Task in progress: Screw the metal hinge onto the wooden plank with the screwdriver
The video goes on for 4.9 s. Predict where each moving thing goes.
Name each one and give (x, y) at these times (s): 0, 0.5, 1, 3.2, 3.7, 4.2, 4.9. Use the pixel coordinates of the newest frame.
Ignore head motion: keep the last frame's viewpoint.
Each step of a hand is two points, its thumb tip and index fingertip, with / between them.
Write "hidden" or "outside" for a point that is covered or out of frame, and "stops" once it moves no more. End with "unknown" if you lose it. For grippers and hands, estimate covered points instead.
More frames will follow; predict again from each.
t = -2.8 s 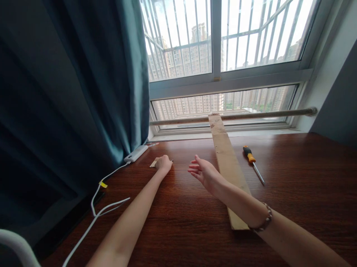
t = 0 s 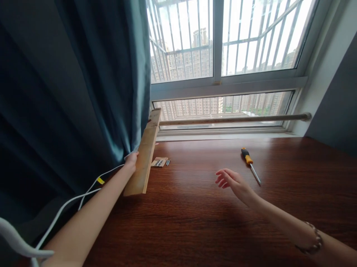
yellow and black screwdriver: (250, 162) (250, 162) (250, 162) (171, 163) (171, 164) (170, 164) (169, 167)
right hand: (220, 170)/(217, 176) (228, 179)/(225, 185) (227, 180)/(225, 188) (238, 169)/(231, 183) (236, 170)/(231, 184) (236, 170)/(230, 184) (226, 185)/(221, 168)

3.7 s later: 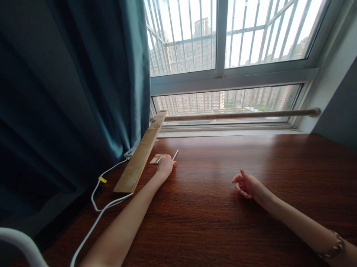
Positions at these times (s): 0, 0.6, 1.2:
left hand: (175, 162)/(170, 160) (175, 162)/(169, 160) (216, 174)/(209, 155)
right hand: (239, 168)/(233, 183) (239, 169)/(233, 183) (229, 184)/(224, 167)

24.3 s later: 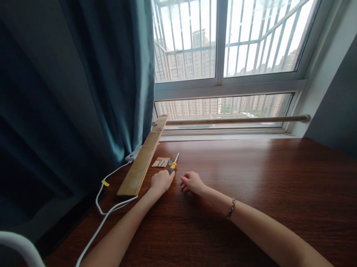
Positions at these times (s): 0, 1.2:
right hand: (180, 177)/(182, 181) (293, 169)/(292, 165)

